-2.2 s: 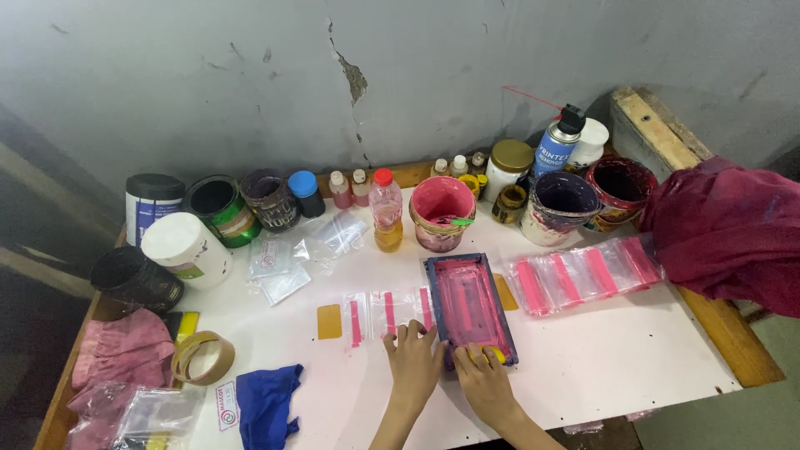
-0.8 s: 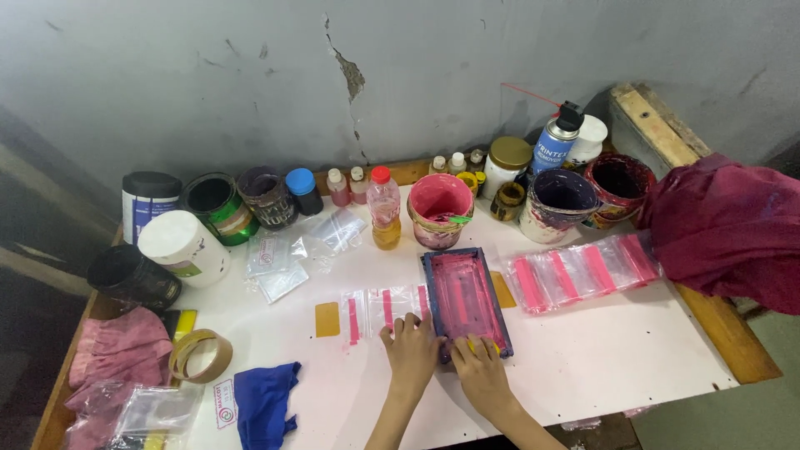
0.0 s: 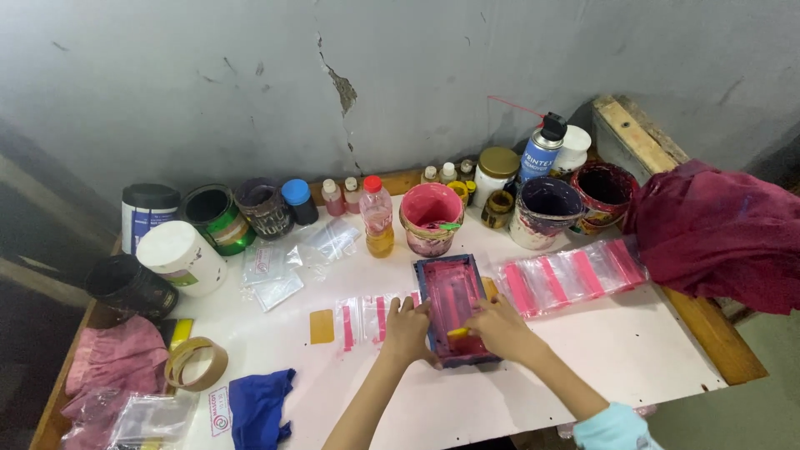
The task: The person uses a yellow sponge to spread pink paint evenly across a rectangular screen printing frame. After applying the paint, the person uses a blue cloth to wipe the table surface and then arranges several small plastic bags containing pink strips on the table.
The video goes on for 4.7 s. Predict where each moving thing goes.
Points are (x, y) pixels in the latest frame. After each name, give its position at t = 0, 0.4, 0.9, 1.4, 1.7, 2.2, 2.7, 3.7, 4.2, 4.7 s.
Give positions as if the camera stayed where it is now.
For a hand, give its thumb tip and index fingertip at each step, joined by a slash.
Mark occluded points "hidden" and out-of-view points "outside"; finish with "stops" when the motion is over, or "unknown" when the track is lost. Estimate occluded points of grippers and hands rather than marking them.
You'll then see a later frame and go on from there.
yellow sponge squeegee: (461, 333) (448, 282) (458, 332) (473, 303) (447, 288) (466, 302) (459, 303) (443, 277) (454, 312) (440, 276)
right hand: (471, 330)/(471, 331) (457, 281)/(449, 285) (468, 321)/(453, 324) (488, 295)/(471, 303) (465, 289)/(451, 288) (474, 309)/(470, 302) (463, 317)/(461, 311) (458, 275)/(443, 275) (466, 314)/(458, 312) (459, 278)/(441, 273)

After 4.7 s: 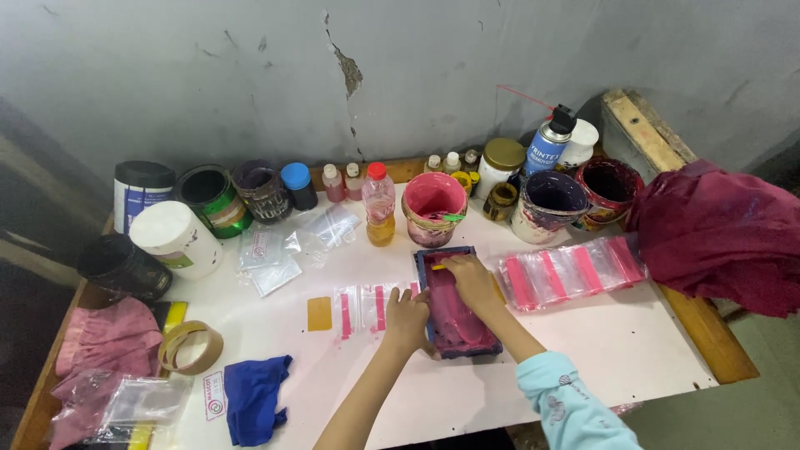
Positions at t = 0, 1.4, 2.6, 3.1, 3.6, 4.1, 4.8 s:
yellow sponge squeegee: (440, 266) (445, 276) (457, 327) (443, 279) (454, 269) (453, 280) (449, 280)
right hand: (459, 269)/(440, 263) (460, 280)/(445, 276) (479, 333)/(459, 321) (458, 282)/(442, 278) (467, 272)/(452, 267) (465, 282)/(452, 275) (465, 283)/(446, 279)

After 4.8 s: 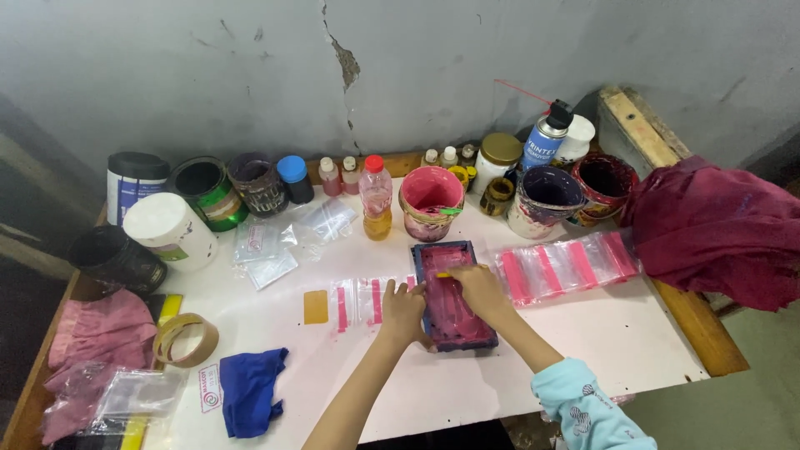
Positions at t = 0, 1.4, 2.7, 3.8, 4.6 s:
yellow sponge squeegee: (445, 275) (444, 284) (449, 296) (450, 317) (449, 308)
right hand: (461, 278)/(442, 274) (452, 287)/(443, 281) (461, 296)/(448, 293) (463, 327)/(451, 309) (460, 312)/(451, 306)

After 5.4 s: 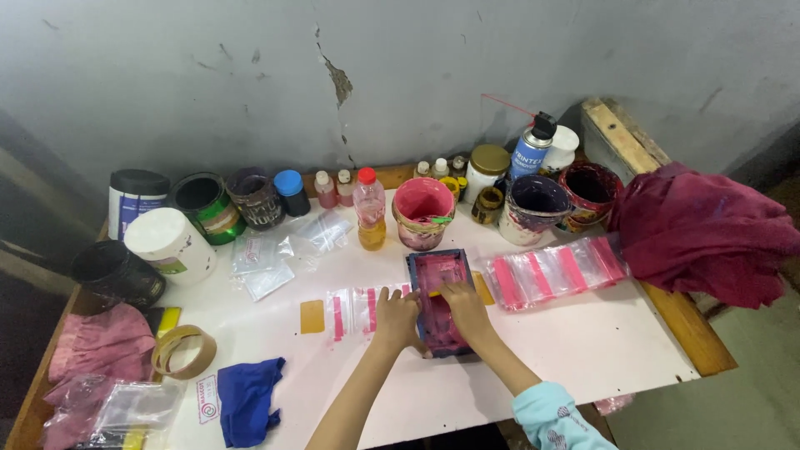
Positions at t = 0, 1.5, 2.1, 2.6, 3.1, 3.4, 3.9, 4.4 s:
yellow sponge squeegee: (436, 294) (451, 345) (441, 324) (434, 271) (439, 291) (433, 272) (443, 306) (438, 315)
left hand: (424, 354)/(418, 305) (416, 330)/(400, 334) (427, 360)/(420, 308) (419, 320)/(423, 316) (415, 324)/(425, 322) (412, 326)/(423, 324) (416, 322)/(425, 320) (414, 331)/(420, 322)
right hand: (447, 294)/(436, 289) (457, 356)/(446, 338) (455, 323)/(451, 329) (444, 275)/(437, 276) (451, 293)/(440, 294) (442, 274)/(434, 273) (456, 307)/(442, 301) (452, 318)/(442, 314)

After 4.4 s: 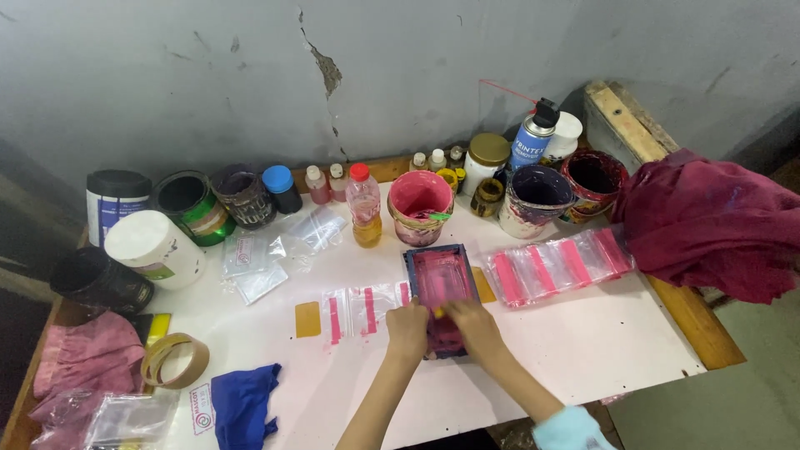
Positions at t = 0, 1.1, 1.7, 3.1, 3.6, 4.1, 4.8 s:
yellow sponge squeegee: (440, 312) (440, 302) (441, 303) (435, 288) (435, 264) (447, 323) (431, 297)
left hand: (415, 333)/(421, 323) (437, 328)/(429, 330) (466, 353)/(417, 311) (466, 348)/(419, 307) (467, 349)/(419, 309) (459, 349)/(420, 310) (467, 349)/(418, 308)
right hand: (454, 316)/(444, 312) (454, 310)/(442, 303) (468, 307)/(450, 309) (447, 294)/(431, 288) (460, 271)/(433, 264) (461, 333)/(452, 328) (440, 303)/(430, 298)

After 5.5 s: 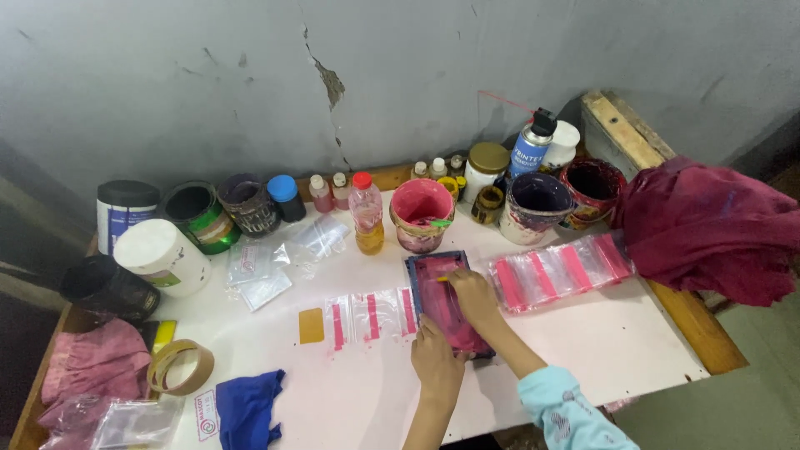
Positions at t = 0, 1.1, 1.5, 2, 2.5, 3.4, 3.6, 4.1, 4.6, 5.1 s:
yellow sponge squeegee: (444, 278) (448, 311) (439, 293) (454, 342) (455, 349) (459, 348) (460, 347) (468, 339) (452, 348) (299, 368)
blue screen printing frame with pink paint: (449, 306) (449, 305) (449, 307) (451, 308) (450, 308) (451, 304) (452, 305) (454, 304) (440, 312) (276, 331)
left hand: (470, 356)/(421, 317) (467, 354)/(421, 314) (471, 355)/(418, 315) (462, 373)/(426, 320) (379, 331)/(389, 304) (385, 330)/(388, 307) (384, 330)/(388, 308) (388, 328)/(389, 309) (359, 343)/(344, 326) (288, 421)/(289, 413)
right hand: (456, 285)/(444, 279) (469, 318)/(446, 312) (450, 297)/(434, 293) (469, 358)/(455, 343) (440, 359)/(438, 351) (443, 359)/(445, 350) (445, 360)/(446, 350) (454, 358)/(450, 350) (440, 368)/(437, 360) (264, 392)/(260, 380)

